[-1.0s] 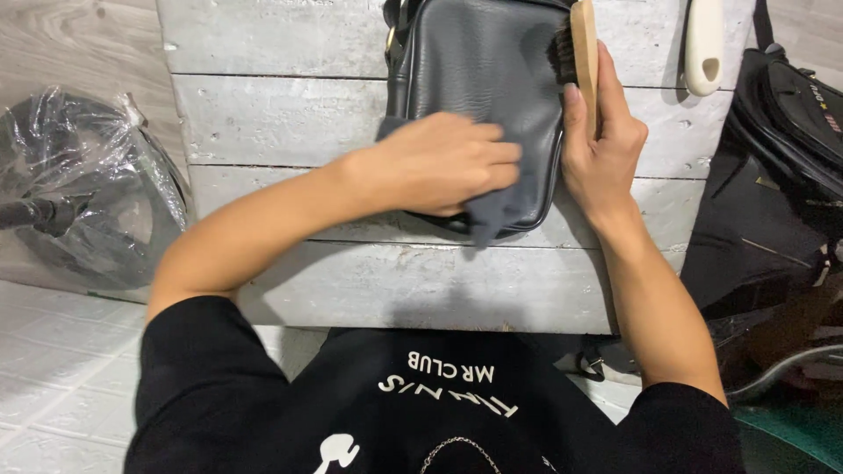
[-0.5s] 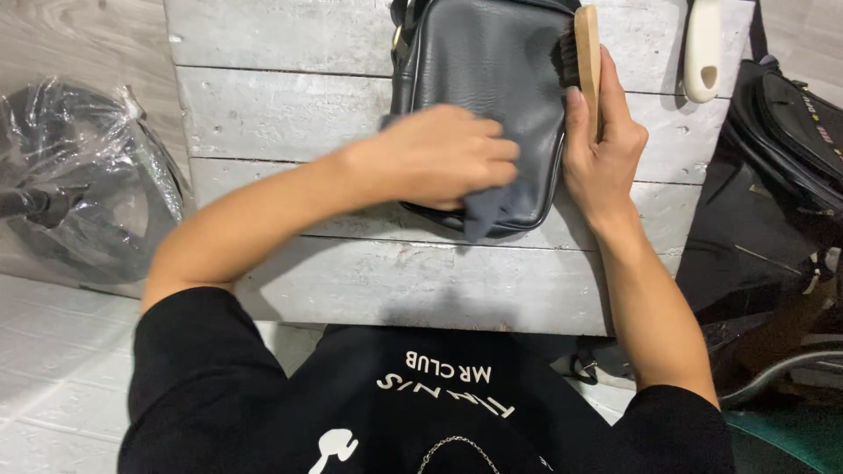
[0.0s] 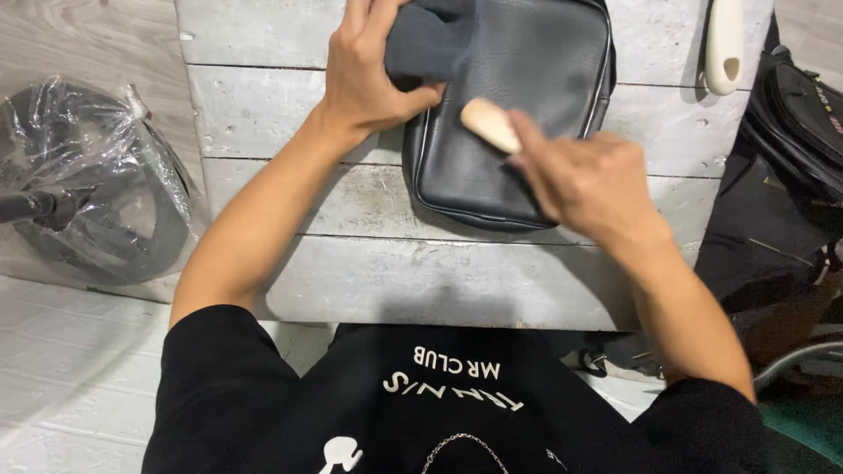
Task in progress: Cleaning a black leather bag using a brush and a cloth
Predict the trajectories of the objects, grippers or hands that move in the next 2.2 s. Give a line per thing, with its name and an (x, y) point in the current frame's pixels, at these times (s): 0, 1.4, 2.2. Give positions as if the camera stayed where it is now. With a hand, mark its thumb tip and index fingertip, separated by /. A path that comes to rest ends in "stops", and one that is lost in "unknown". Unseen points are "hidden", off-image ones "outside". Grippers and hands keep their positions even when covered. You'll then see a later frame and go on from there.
wooden bristle brush: (507, 134) (526, 57) (513, 48)
dark gray cloth: (428, 45) (412, 29) (416, 34)
left hand: (439, 81)/outside (427, 40)/(423, 3) (433, 42)/(414, 6)
right hand: (527, 145)/(528, 107) (537, 78)/(541, 36) (523, 79)/(525, 38)

